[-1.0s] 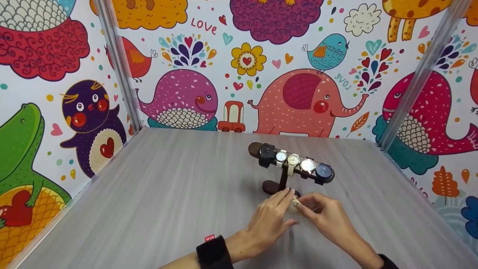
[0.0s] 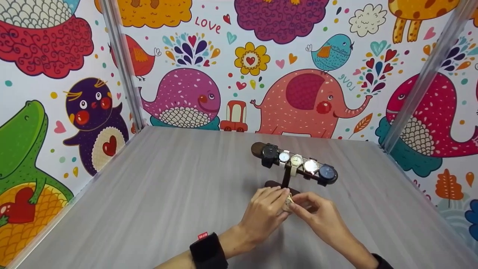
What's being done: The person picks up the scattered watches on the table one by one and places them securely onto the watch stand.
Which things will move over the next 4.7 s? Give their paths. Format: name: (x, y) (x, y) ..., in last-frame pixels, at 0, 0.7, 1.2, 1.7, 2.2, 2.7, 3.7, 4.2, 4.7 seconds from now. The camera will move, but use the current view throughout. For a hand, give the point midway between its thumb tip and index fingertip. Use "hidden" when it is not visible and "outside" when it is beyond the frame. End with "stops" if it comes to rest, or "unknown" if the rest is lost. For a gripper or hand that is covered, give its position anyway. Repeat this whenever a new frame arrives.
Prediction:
small cream-white wristwatch: (288, 203) (275, 199) (257, 182) (246, 167) (243, 151) (247, 147) (254, 146) stops
left hand: (290, 204) (277, 201) (260, 186) (249, 171) (245, 156) (251, 151) (257, 150) stops
right hand: (290, 206) (319, 192) (337, 182) (334, 182) stops

